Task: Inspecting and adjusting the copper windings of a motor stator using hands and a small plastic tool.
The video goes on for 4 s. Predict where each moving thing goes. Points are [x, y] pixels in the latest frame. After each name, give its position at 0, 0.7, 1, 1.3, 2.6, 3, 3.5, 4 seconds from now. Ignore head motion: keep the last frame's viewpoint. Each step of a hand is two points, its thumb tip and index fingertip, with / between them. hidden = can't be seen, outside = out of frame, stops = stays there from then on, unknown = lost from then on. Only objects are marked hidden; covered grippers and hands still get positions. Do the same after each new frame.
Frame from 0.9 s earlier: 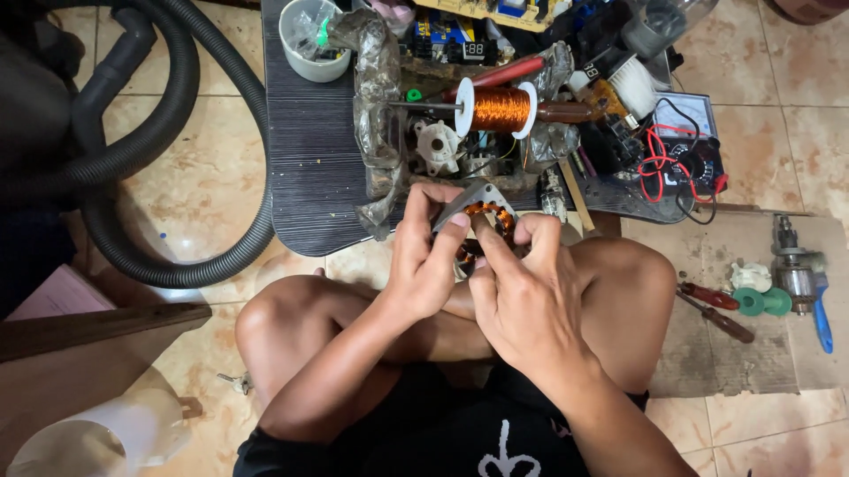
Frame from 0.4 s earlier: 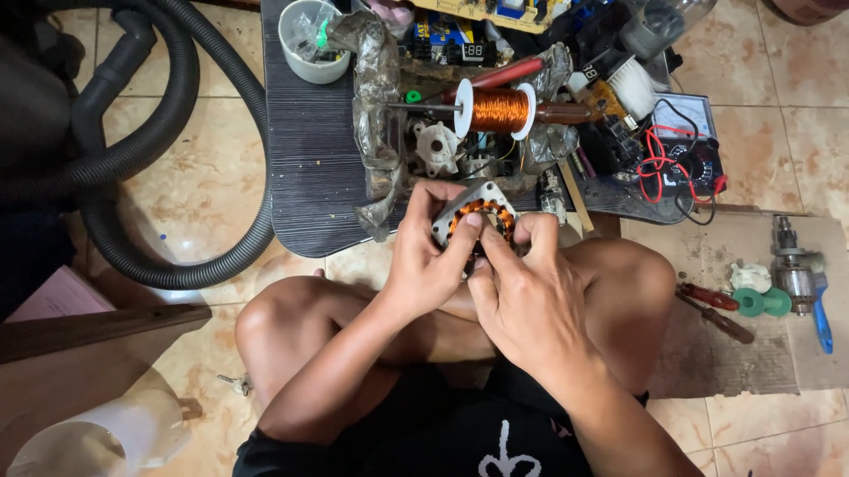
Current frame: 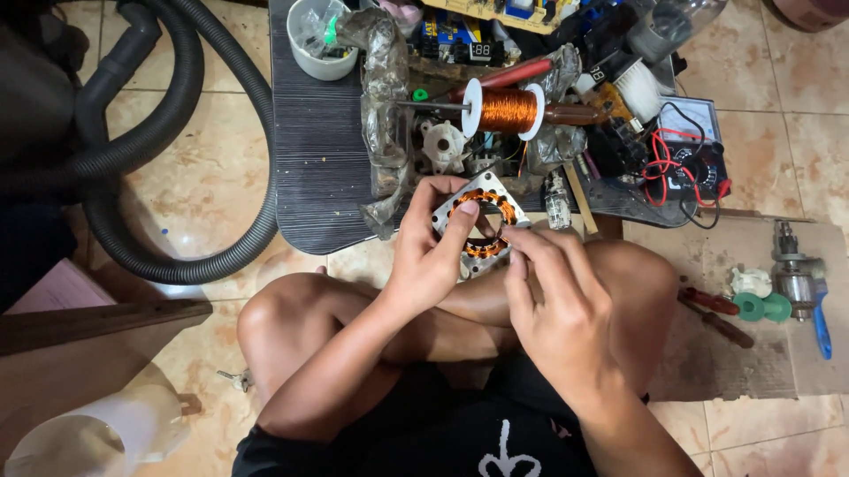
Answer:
square motor stator with copper windings: [480, 223] [484, 234] [487, 229] [495, 230] [500, 200] [500, 182] [509, 197] [496, 202]
left hand: [472, 206]/[480, 195] [474, 210]/[477, 197] [468, 206]/[481, 204] [473, 205]/[489, 208] [479, 231]/[494, 248] [481, 213]/[490, 191] [493, 225]/[504, 199] [486, 224]/[486, 177]
right hand: [517, 249]/[503, 234] [496, 234]/[499, 229] [543, 239]/[539, 243] [510, 243]/[517, 233] [506, 239]/[520, 246] [506, 226]/[516, 227] [518, 231]/[532, 238] [512, 245]/[536, 253]

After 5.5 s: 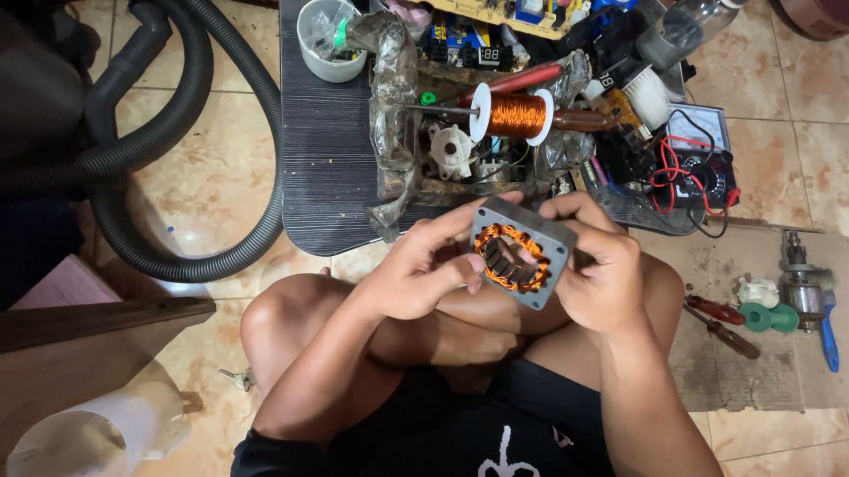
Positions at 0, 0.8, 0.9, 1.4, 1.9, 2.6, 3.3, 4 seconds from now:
square motor stator with copper windings: [520, 252] [517, 252] [516, 249] [523, 237] [525, 253] [519, 260] [502, 253] [479, 237]
left hand: [487, 260]/[518, 192] [477, 245]/[513, 191] [480, 243]/[512, 189] [496, 230]/[512, 193] [504, 240]/[527, 193] [499, 238]/[523, 203] [492, 234]/[512, 198] [493, 236]/[501, 177]
right hand: [519, 251]/[533, 244] [523, 248]/[543, 248] [524, 246]/[538, 247] [529, 244]/[543, 247] [514, 254]/[534, 259] [533, 250]/[548, 257] [530, 245]/[519, 245] [525, 254]/[515, 246]

